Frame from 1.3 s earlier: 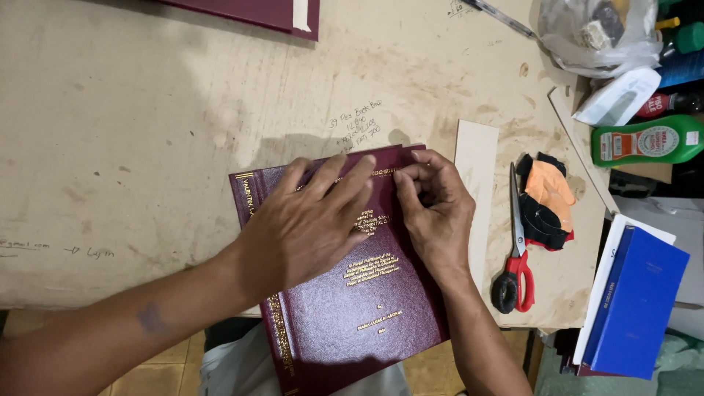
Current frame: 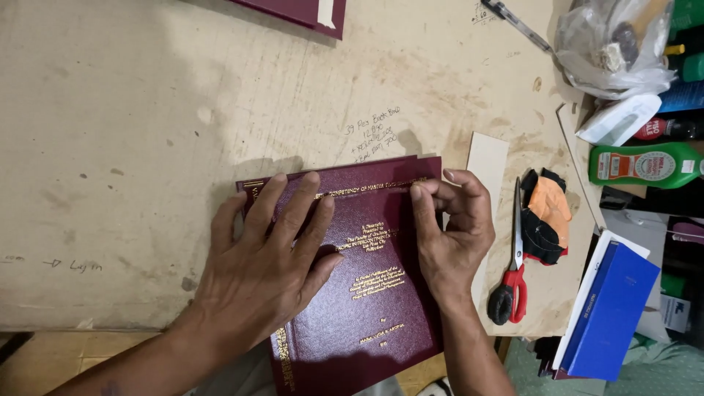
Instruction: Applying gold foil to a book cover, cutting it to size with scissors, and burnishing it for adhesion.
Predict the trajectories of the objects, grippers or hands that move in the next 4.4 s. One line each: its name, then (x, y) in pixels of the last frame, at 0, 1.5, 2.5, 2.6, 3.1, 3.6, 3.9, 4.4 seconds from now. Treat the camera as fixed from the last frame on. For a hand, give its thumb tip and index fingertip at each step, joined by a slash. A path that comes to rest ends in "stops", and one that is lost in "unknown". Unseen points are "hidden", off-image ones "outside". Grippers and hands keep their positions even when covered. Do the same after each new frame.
maroon hardbound book with gold lettering: (348, 277) (347, 275) (357, 274) (358, 274) (361, 274) (359, 275) (357, 276) (358, 287)
red and black handled scissors: (516, 262) (516, 262) (516, 262) (516, 262) (516, 262) (516, 262) (517, 252) (503, 305)
left hand: (342, 259)/(326, 200) (352, 263)/(337, 195) (393, 252)/(401, 184) (399, 250)/(408, 182) (394, 248)/(415, 181) (400, 250)/(407, 177) (397, 250)/(408, 184) (400, 253)/(411, 192)
right hand: (417, 192)/(446, 174) (409, 188)/(434, 168) (449, 185)/(462, 169) (450, 185)/(462, 169) (450, 187)/(465, 168) (449, 187)/(464, 168) (514, 270)/(524, 257) (496, 355)/(509, 342)

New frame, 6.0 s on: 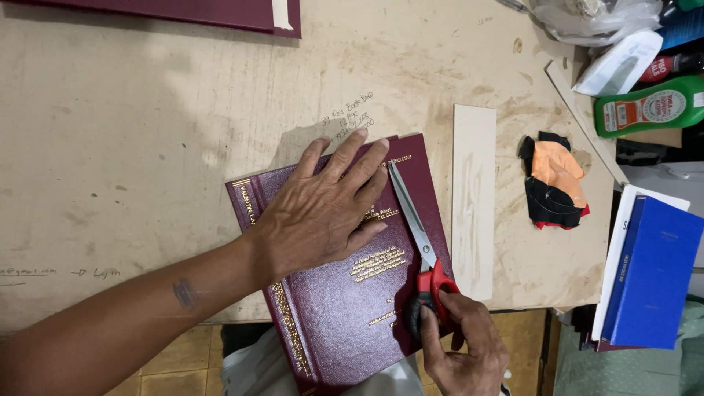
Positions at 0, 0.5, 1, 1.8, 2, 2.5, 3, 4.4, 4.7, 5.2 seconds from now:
red and black handled scissors: (427, 256) (424, 258) (424, 256) (425, 255) (425, 255) (425, 255) (424, 255) (502, 232) stops
left hand: (388, 226)/(384, 166) (387, 226)/(382, 167) (388, 226)/(382, 167) (386, 226)/(382, 166) (386, 225)/(382, 165) (386, 225)/(381, 166) (387, 225)/(381, 167) (394, 226)/(408, 157) (320, 258)/(288, 208) (315, 250)/(282, 198)
right hand: (425, 310)/(439, 297) (421, 312)/(437, 298) (419, 310)/(432, 295) (420, 309)/(435, 296) (419, 310)/(435, 296) (420, 309)/(436, 295) (418, 309)/(434, 295) (500, 279)/(516, 262) (428, 269)/(434, 235) (319, 274)/(313, 197)

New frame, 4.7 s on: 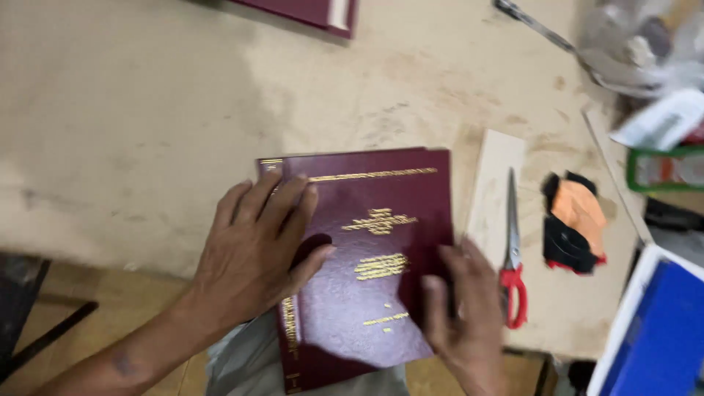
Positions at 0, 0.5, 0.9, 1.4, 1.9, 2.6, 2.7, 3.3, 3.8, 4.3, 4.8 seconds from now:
maroon hardbound book with gold lettering: (361, 262) (358, 260) (360, 259) (235, 226) (207, 228) (203, 214) (203, 214) (205, 213) (200, 222) (197, 221) (208, 219)
left hand: (331, 247)/(311, 193) (328, 239)/(308, 183) (311, 265)/(289, 213) (259, 153)/(289, 158) (287, 203)/(300, 194) (281, 191)/(301, 178) (281, 193)/(301, 182) (309, 341)/(316, 293) (307, 335)/(312, 296) (307, 290)/(301, 257) (304, 209)/(308, 182)
right hand: (431, 282)/(444, 250) (327, 262)/(335, 190) (424, 225)/(448, 184) (326, 362)/(326, 308) (347, 317)/(346, 287) (313, 274)/(306, 223) (314, 309)/(308, 260) (358, 267)/(388, 216) (308, 178)/(392, 91) (332, 149)/(393, 77) (339, 159)/(388, 89)

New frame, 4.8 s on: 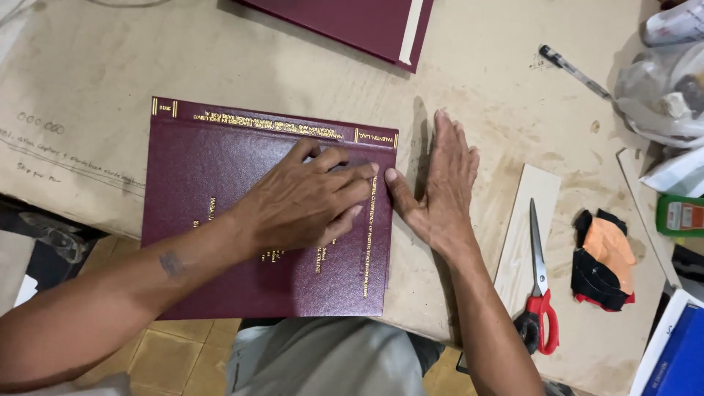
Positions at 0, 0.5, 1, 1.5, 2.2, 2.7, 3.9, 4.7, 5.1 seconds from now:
maroon hardbound book with gold lettering: (268, 216) (271, 214) (269, 212) (266, 210) (265, 210) (263, 211) (383, 273) (403, 298) (399, 307)
left hand: (354, 216)/(360, 191) (350, 211)/(350, 193) (345, 221)/(351, 206) (349, 221)/(353, 202) (347, 223)/(352, 203) (343, 219)/(349, 205) (324, 237)/(282, 145) (329, 267)/(321, 183) (344, 258)/(329, 261)
right hand: (391, 173)/(442, 115) (390, 173)/(444, 113) (377, 161)/(439, 100) (369, 159)/(424, 90) (366, 158)/(428, 89) (364, 161)/(423, 86) (454, 254)/(504, 209) (487, 283)/(555, 239) (483, 294)/(546, 244)

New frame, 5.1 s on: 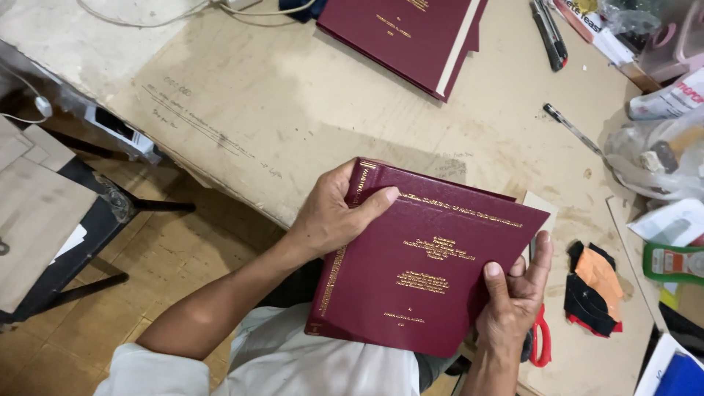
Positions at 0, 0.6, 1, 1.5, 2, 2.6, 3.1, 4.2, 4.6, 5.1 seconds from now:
maroon hardbound book with gold lettering: (424, 260) (414, 260) (410, 259) (416, 257) (402, 257) (438, 217) stops
orange and black cloth wad: (594, 288) (594, 288) (594, 288) (594, 288) (594, 288) (596, 266) (470, 223) (429, 140) (385, 210) (432, 141)
left hand: (395, 194)/(382, 198) (383, 197)/(386, 168) (378, 207)/(382, 187) (400, 214)/(388, 186) (382, 187)/(374, 172) (378, 254)/(362, 211) (381, 287)/(375, 237) (375, 282)/(369, 245) stops
right hand: (491, 267)/(545, 237) (481, 262)/(532, 230) (479, 258)/(527, 228) (485, 267)/(536, 237) (479, 257)/(518, 232) (598, 275)/(603, 271) (466, 237)/(468, 220) (434, 146)/(426, 145) (391, 217)/(383, 212) (437, 143)/(433, 145)

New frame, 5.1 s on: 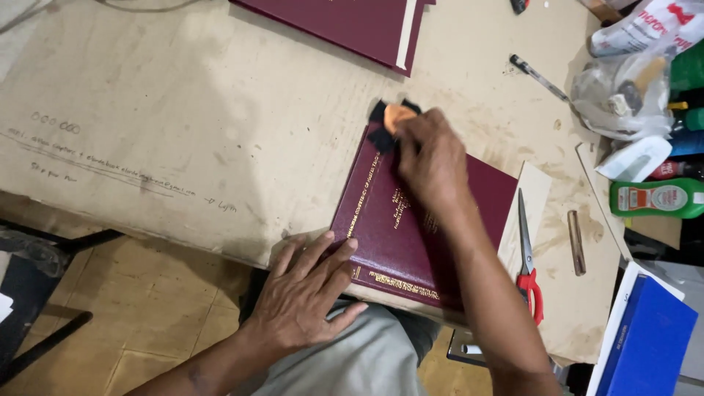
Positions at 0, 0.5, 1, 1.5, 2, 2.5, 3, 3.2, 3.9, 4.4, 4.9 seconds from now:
maroon hardbound book with gold lettering: (422, 218) (412, 219) (417, 220) (416, 219) (414, 214) (412, 209) (414, 211) (414, 213) (412, 208) (412, 216) (401, 226)
orange and black cloth wad: (396, 124) (380, 178) (349, 253) (369, 196) (402, 228) (371, 195) (369, 190) (396, 159) (372, 190) (417, 131) (468, 149)
left hand: (365, 305)/(348, 270) (343, 163)/(381, 162) (352, 152)/(380, 150) (353, 154)/(382, 146) (375, 222)/(396, 133) (360, 238)/(388, 127) (360, 240)/(386, 125) (361, 247)/(386, 125) (360, 250)/(383, 121) (364, 246)/(381, 117) (354, 246)/(385, 121)
right hand: (404, 133)/(400, 135) (377, 188)/(372, 180) (362, 269)/(347, 265) (379, 213)/(368, 211) (412, 237)/(406, 242) (369, 208)/(374, 208) (371, 204)/(371, 199) (398, 164)/(397, 166) (377, 206)/(372, 208) (421, 130)/(420, 128) (470, 161)/(478, 142)

